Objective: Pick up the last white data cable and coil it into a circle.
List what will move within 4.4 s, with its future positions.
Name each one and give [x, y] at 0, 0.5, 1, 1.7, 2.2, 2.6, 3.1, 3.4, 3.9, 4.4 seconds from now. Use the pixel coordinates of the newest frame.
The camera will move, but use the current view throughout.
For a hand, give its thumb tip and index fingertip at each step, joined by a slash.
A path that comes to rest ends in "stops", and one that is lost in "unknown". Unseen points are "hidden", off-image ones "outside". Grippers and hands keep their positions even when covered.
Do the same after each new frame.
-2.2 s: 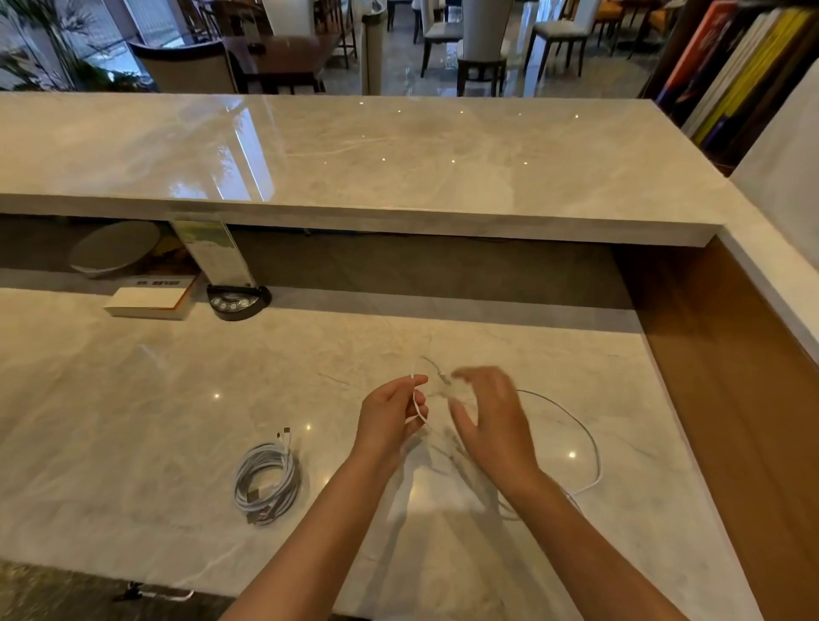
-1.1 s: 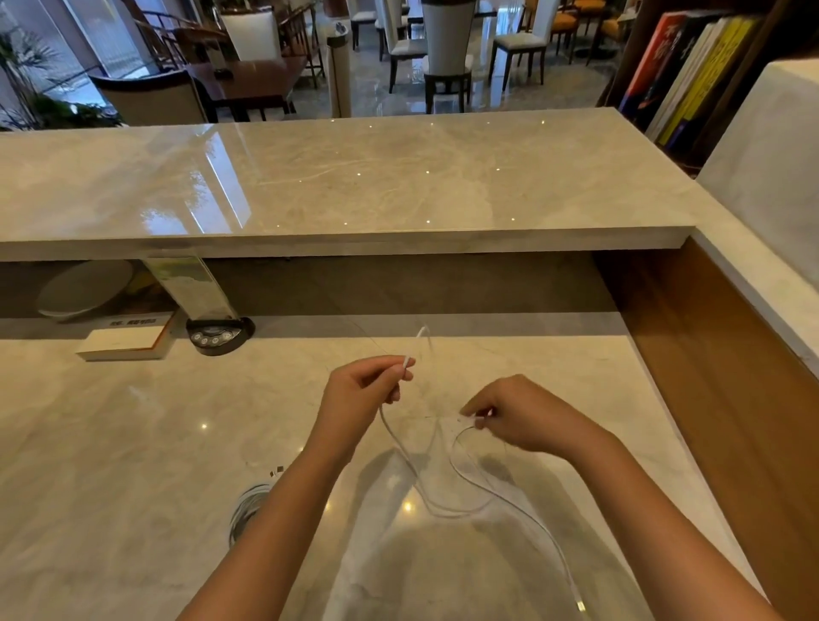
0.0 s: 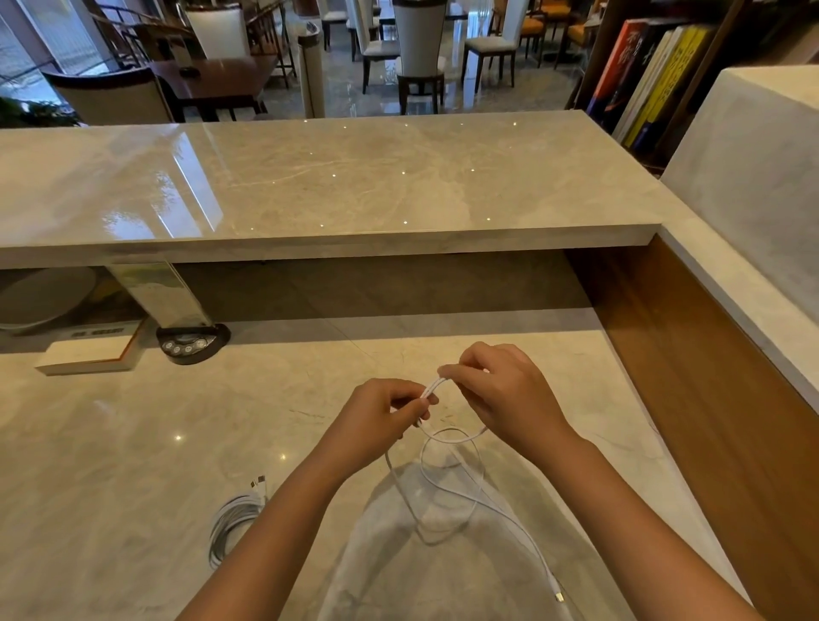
white data cable: [450, 440] [451, 441] [450, 438] [408, 437] [413, 411] [415, 403] [400, 386] [362, 370] [339, 365] [380, 377]
left hand: [427, 398]/[441, 401] [421, 386]/[444, 394] [420, 382]/[437, 398] [377, 349]/[399, 345] [353, 362]/[370, 360] [391, 384]/[407, 389] [390, 374]/[411, 371] [334, 351]/[345, 350] [302, 347]/[312, 345] [349, 348]/[363, 348]
right hand: [459, 384]/[444, 368] [449, 382]/[448, 370] [463, 358]/[465, 354] [414, 475]/[397, 471] [496, 410]/[494, 420] [449, 339]/[468, 356] [394, 397]/[388, 381] [434, 435]/[421, 407] [542, 389]/[531, 398] [390, 442]/[367, 452]

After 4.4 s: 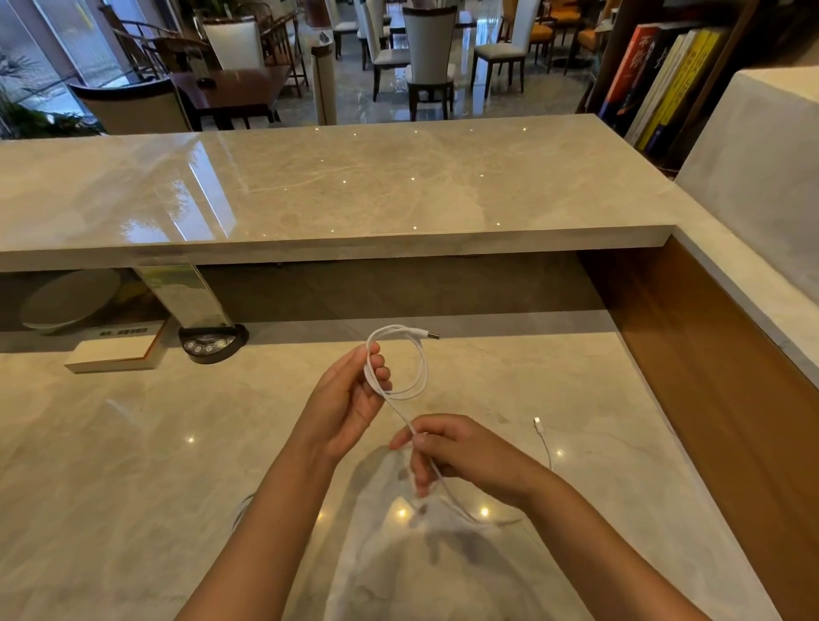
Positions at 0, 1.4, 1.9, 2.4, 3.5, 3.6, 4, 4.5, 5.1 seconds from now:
white data cable: [398, 374] [410, 389] [386, 369] [424, 378] [417, 378] [417, 378] [435, 385] [438, 385] [453, 415]
left hand: [368, 346]/[381, 345] [398, 380]/[420, 373] [359, 362]/[370, 357] [393, 365]/[409, 358] [386, 357]/[395, 350] [388, 357]/[396, 351] [419, 376]/[422, 368] [412, 375]/[423, 371] [428, 386]/[448, 397]
right hand: [409, 437]/[386, 447] [404, 392]/[396, 372] [456, 448]/[455, 458] [528, 377]/[525, 374] [469, 406]/[460, 391] [462, 410]/[453, 396] [445, 398]/[463, 363] [472, 379]/[466, 375] [506, 394]/[490, 394]

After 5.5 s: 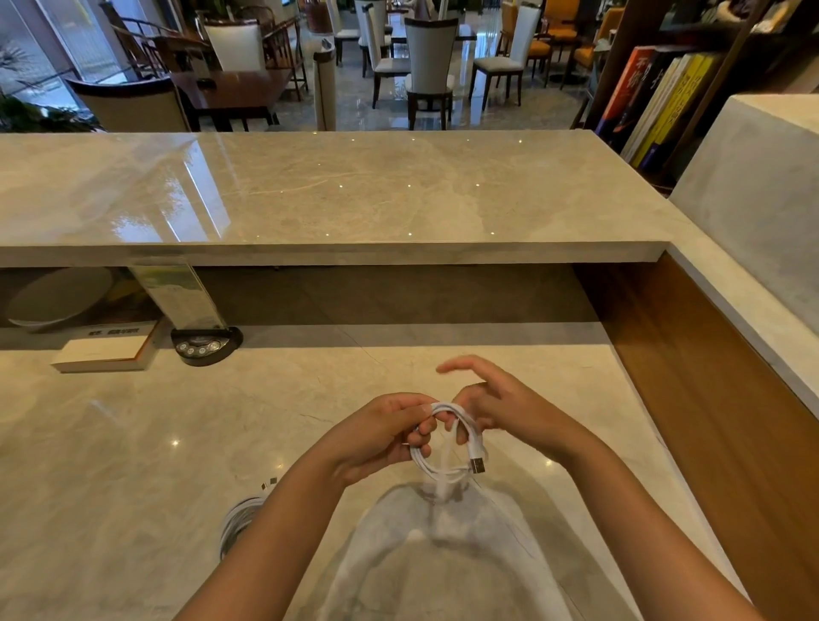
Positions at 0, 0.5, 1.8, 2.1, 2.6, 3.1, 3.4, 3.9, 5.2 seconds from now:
white data cable: [447, 440] [445, 453] [450, 427] [450, 417] [436, 419] [437, 436] [437, 443] [441, 430] [372, 464]
left hand: [433, 406]/[452, 416] [435, 414]/[455, 425] [415, 411]/[441, 413] [419, 416]/[437, 404] [405, 412]/[422, 421] [411, 418]/[429, 413] [414, 420]/[435, 418] [418, 417]/[444, 415] [345, 503]/[340, 469]
right hand: [461, 413]/[434, 378] [469, 427]/[440, 427] [474, 388]/[471, 390] [478, 381]/[473, 381] [477, 379]/[472, 366] [471, 408]/[453, 419] [431, 423]/[428, 405] [441, 399]/[430, 405] [373, 447]/[368, 460]

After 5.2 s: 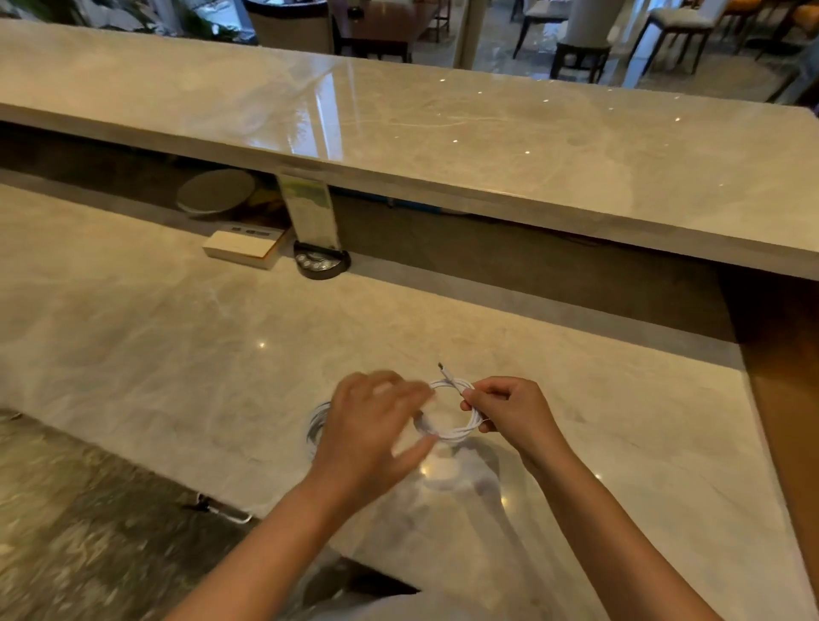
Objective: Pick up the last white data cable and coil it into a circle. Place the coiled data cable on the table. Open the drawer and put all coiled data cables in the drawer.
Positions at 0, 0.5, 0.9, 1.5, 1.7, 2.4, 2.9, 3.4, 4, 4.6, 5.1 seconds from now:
white data cable: [449, 408] [337, 438] [345, 426] [343, 427] [338, 428] [334, 421] stops
left hand: [425, 431]/[426, 400] [305, 468]/[324, 446] [306, 442]/[326, 424] [319, 479]/[340, 432] [324, 469]/[339, 430] [433, 567]/[429, 541] [422, 576]/[426, 511] [422, 569]/[427, 509] [422, 568]/[426, 509] [423, 573]/[427, 510] [420, 555]/[423, 492]
right hand: [458, 392]/[451, 403] [350, 437]/[350, 434] [352, 433]/[356, 436] [353, 431]/[365, 425] [355, 427]/[371, 416] [477, 588]/[485, 573] outside outside outside outside [449, 512]/[450, 481]

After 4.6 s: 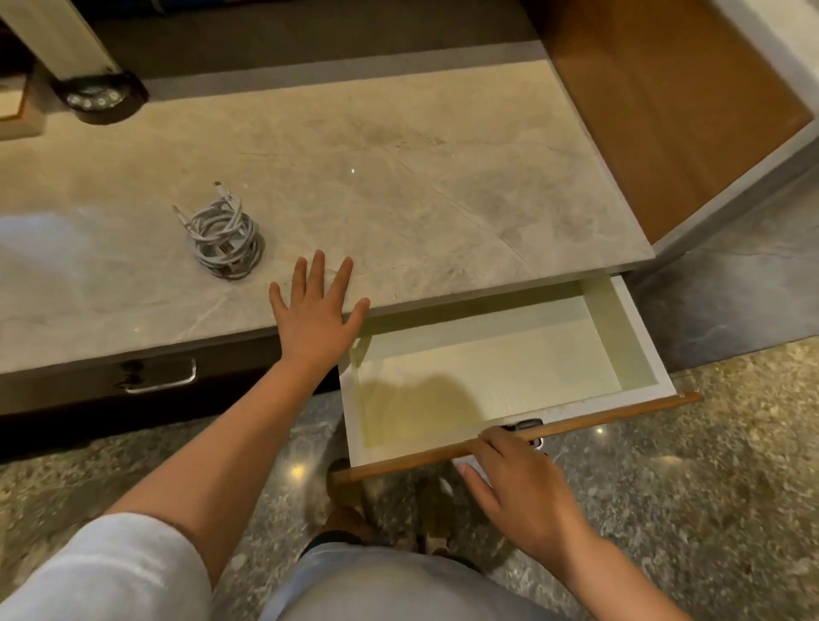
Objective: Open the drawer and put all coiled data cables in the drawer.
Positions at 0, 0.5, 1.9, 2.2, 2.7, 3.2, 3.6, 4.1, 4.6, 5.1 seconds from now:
white data cable: [219, 224] [219, 224] [259, 187] [323, 167] [417, 294] [410, 353] [410, 358] [410, 358] [405, 349] [407, 347]
bundle of coiled cables: [227, 247] [227, 247] [260, 200] [322, 179] [411, 305] [405, 363] [406, 368] [407, 368] [399, 362] [398, 363]
right hand: [456, 443]/[465, 453] [357, 225]/[350, 210] [275, 219]/[280, 212] [346, 205]/[356, 194] [428, 334]/[431, 330] [425, 392]/[408, 366] [408, 395]/[411, 376] [429, 390]/[412, 374] [422, 378]/[417, 358] [427, 365]/[418, 357]

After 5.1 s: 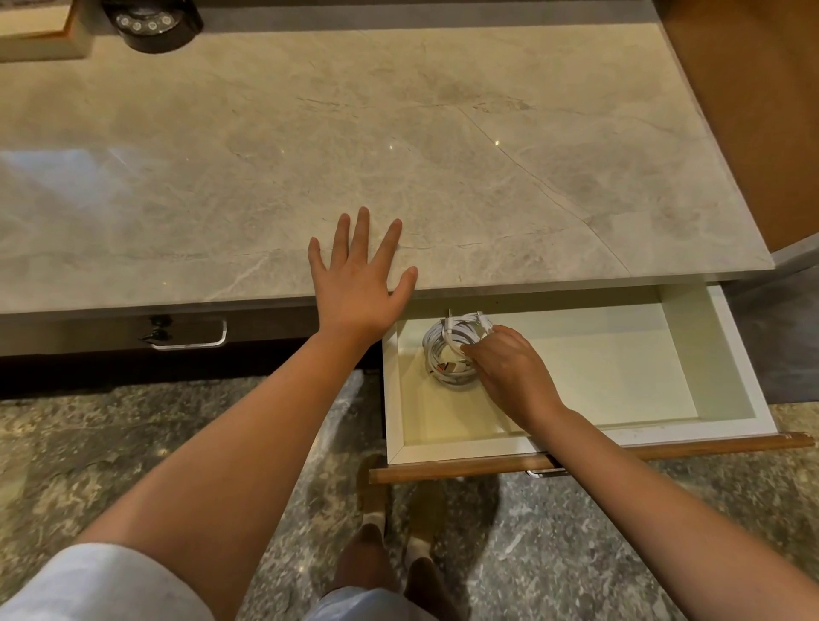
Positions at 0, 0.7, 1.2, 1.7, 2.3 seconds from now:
bundle of coiled cables: [450, 356] [446, 357] [473, 361] [473, 361] hidden
wood-front drawer with metal handle: [576, 397] [576, 397] [576, 397] [566, 376] [534, 308]
right hand: [479, 360]/[470, 351] [459, 383]/[451, 355] [541, 539]/[547, 479] [521, 469]/[534, 420] [487, 346]/[512, 314]

